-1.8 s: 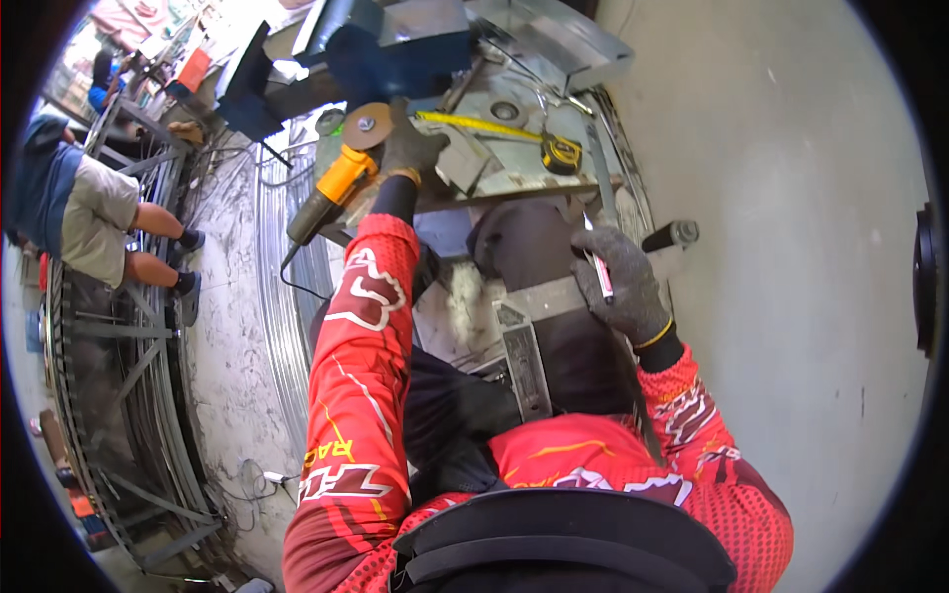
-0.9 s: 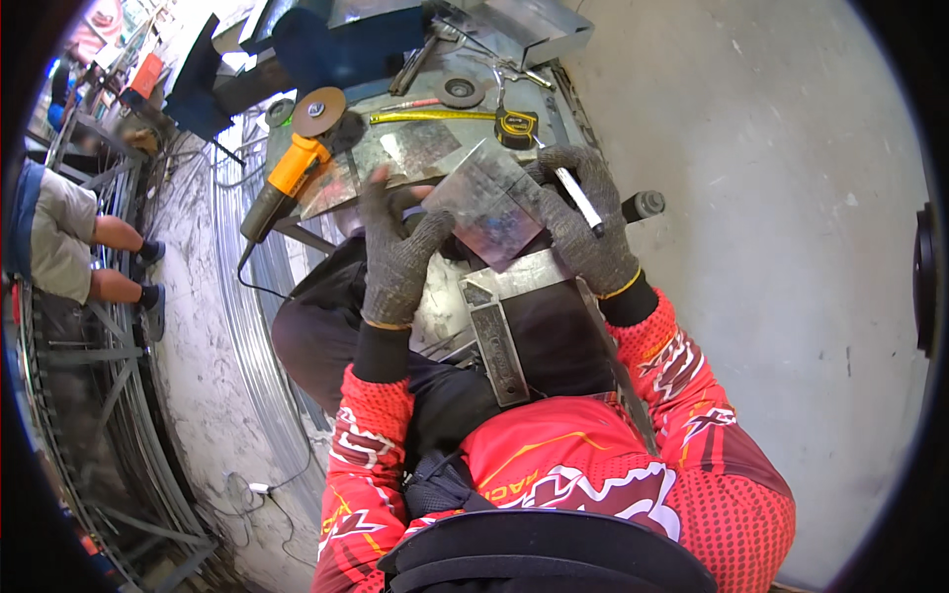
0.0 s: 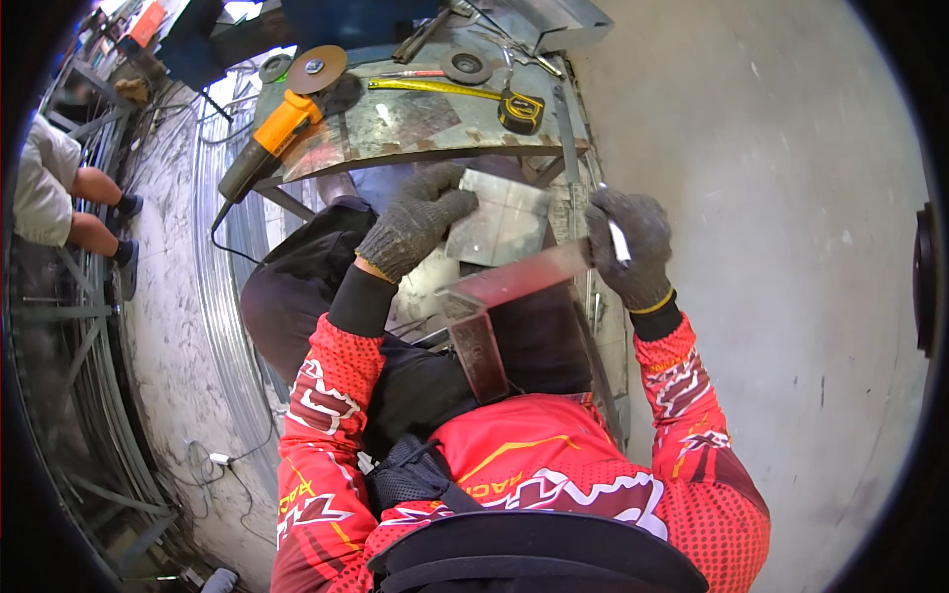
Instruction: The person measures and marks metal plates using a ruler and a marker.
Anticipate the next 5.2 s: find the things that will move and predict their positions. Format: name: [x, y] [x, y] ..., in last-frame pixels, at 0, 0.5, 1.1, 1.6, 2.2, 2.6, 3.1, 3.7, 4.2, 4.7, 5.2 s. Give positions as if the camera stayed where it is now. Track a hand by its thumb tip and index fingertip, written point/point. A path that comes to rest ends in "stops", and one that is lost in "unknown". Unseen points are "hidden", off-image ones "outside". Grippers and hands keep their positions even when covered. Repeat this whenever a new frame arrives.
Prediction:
square metal plate: [498, 219] [504, 238] [505, 239] [514, 239] stops
steel try square ruler: [476, 296] [464, 270] [445, 249] [478, 249] [471, 250] [473, 252] [481, 254] [477, 248] stops
white marker pen: [617, 237] [578, 212] [552, 185] [572, 266] [572, 268] [574, 267] [576, 267] [575, 265] [577, 264] [572, 254] [553, 246]
left hand: [468, 200]/[465, 189] [476, 264]/[467, 242] [449, 243]/[451, 237] [472, 242]/[470, 229] [459, 245]/[467, 232] [458, 249]/[468, 229] [468, 260]/[464, 254] [467, 251]/[451, 244] [462, 249]/[451, 243] [458, 248]/[447, 240] [465, 244]/[468, 236]
right hand: [593, 210]/[598, 197] [553, 191]/[557, 177] [532, 172]/[533, 149] [537, 280]/[544, 244] [541, 280]/[547, 244] [538, 283]/[546, 243] [539, 282]/[549, 247] [541, 278]/[546, 241] [545, 278]/[548, 241] [539, 268]/[537, 233] [528, 257]/[523, 221]

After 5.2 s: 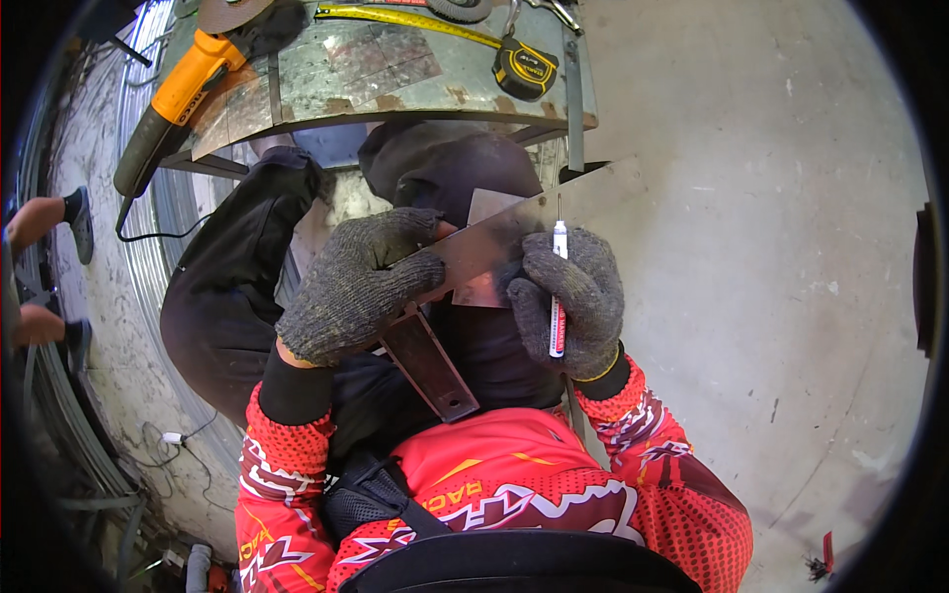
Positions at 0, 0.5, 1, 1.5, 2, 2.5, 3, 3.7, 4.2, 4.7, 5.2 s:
left hand: [440, 264]/[440, 242] [432, 269]/[444, 233] [432, 270]/[445, 236] [432, 268]/[444, 234] [430, 269]/[444, 236] [430, 269]/[445, 234] [432, 267]/[445, 235] [425, 281]/[438, 260] [433, 275]/[447, 237] stops
right hand: [520, 284]/[528, 255] [516, 286]/[522, 264] [510, 285]/[515, 266] stops

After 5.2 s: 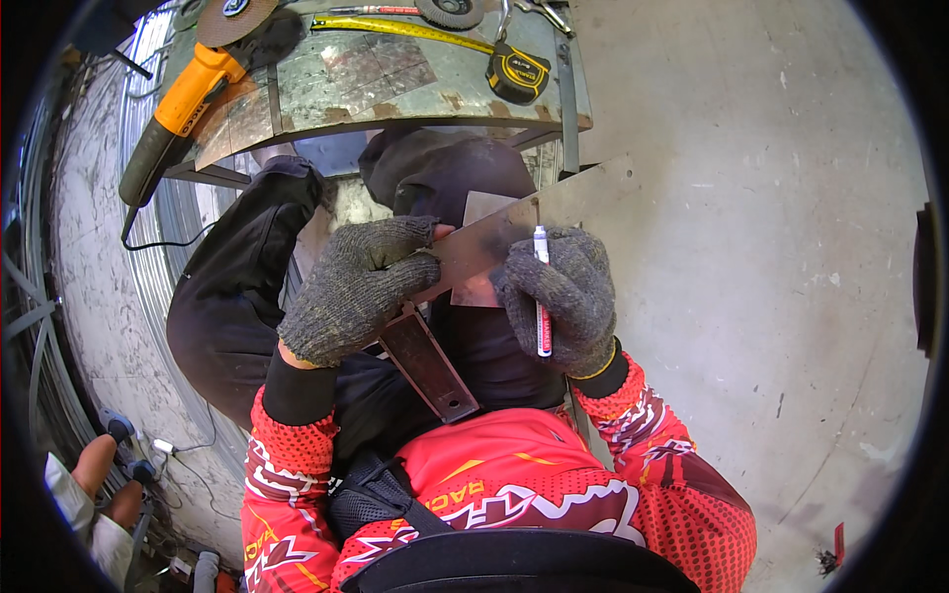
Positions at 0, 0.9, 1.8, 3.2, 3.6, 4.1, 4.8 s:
square metal plate: [504, 252] [508, 256] [509, 257] [491, 235] [473, 235] [477, 244] [472, 243]
steel try square ruler: [449, 258] [447, 259] [448, 260] [437, 269] stops
white marker pen: [543, 288] [535, 172] [548, 168] [589, 296] [587, 267] [545, 306] [547, 282]
left hand: [429, 273]/[442, 239] [424, 271]/[435, 239] [426, 274]/[439, 240] [423, 279]/[417, 217] [420, 282]/[406, 228] [427, 273]/[416, 235] [429, 273]/[423, 235]
right hand: [511, 289]/[507, 267] [480, 216]/[477, 188] [497, 207]/[491, 184] [535, 292]/[590, 270] [542, 253]/[583, 233] [483, 326]/[536, 275] [511, 295]/[534, 248]

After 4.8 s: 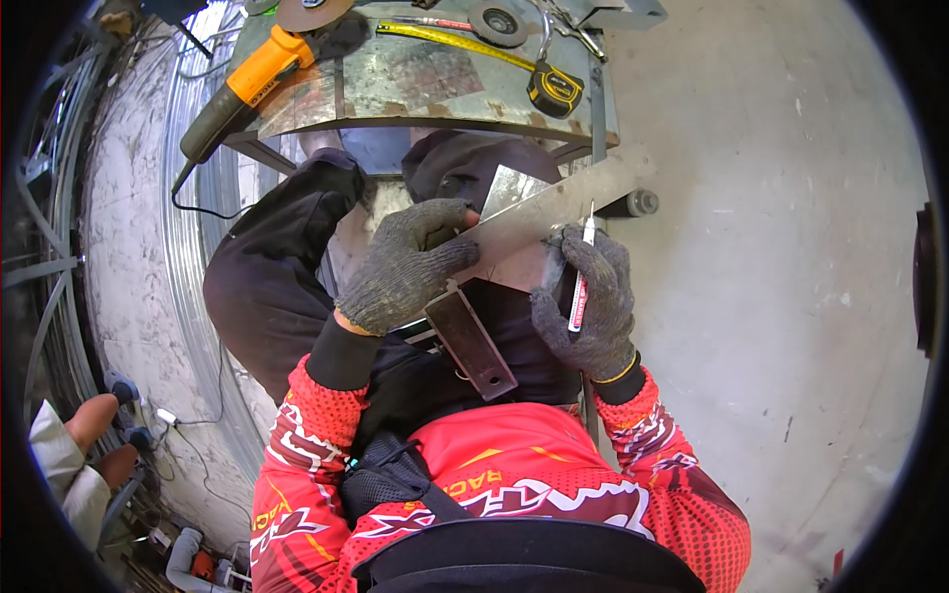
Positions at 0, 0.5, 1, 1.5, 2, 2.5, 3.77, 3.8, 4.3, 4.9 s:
white marker pen: [583, 271] [591, 260] [591, 257] [585, 253] [622, 218] [628, 216] [623, 224] stops
left hand: [479, 253]/[475, 221] [471, 252]/[468, 234] [474, 254]/[470, 235] [470, 254]/[467, 234] [469, 258]/[466, 237] [469, 261]/[466, 242] [460, 259]/[460, 250] stops
right hand: [549, 284]/[574, 238] [549, 284]/[574, 230] [553, 286]/[568, 228] [555, 280]/[566, 220] [574, 221]/[613, 180] [577, 225]/[626, 182] [577, 236]/[617, 188] stops

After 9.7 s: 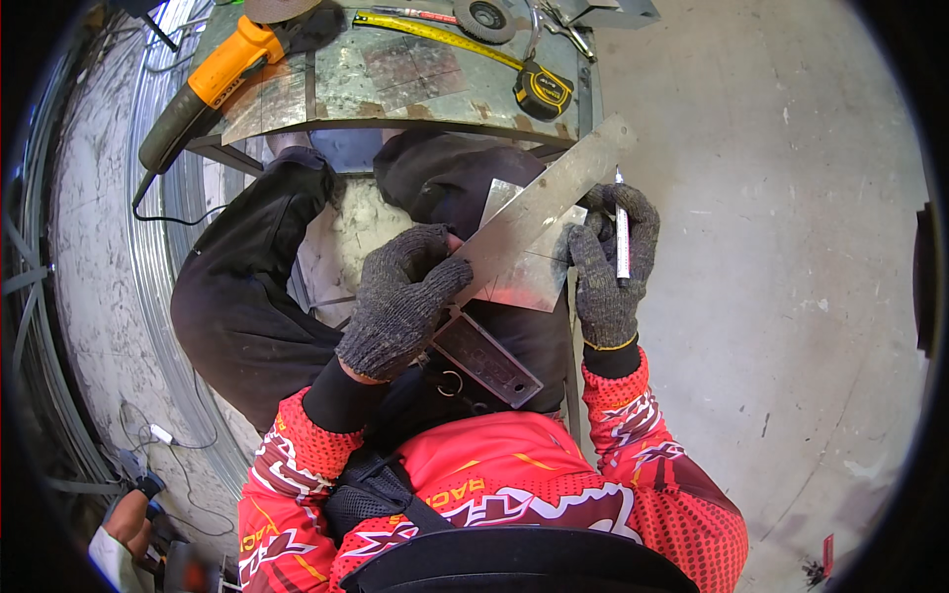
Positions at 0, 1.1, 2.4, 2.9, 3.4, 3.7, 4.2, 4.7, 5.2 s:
white marker pen: [621, 230] [618, 235] [613, 235] [612, 237] [610, 238] [638, 242] [528, 162] [517, 167] [518, 160]
right hand: [578, 231]/[613, 193] [581, 227]/[612, 198] [579, 224]/[602, 200] [578, 225]/[602, 203] [578, 226]/[599, 204] [609, 220]/[623, 191] [482, 208]/[485, 189] [477, 214]/[483, 193] [473, 210]/[479, 193]

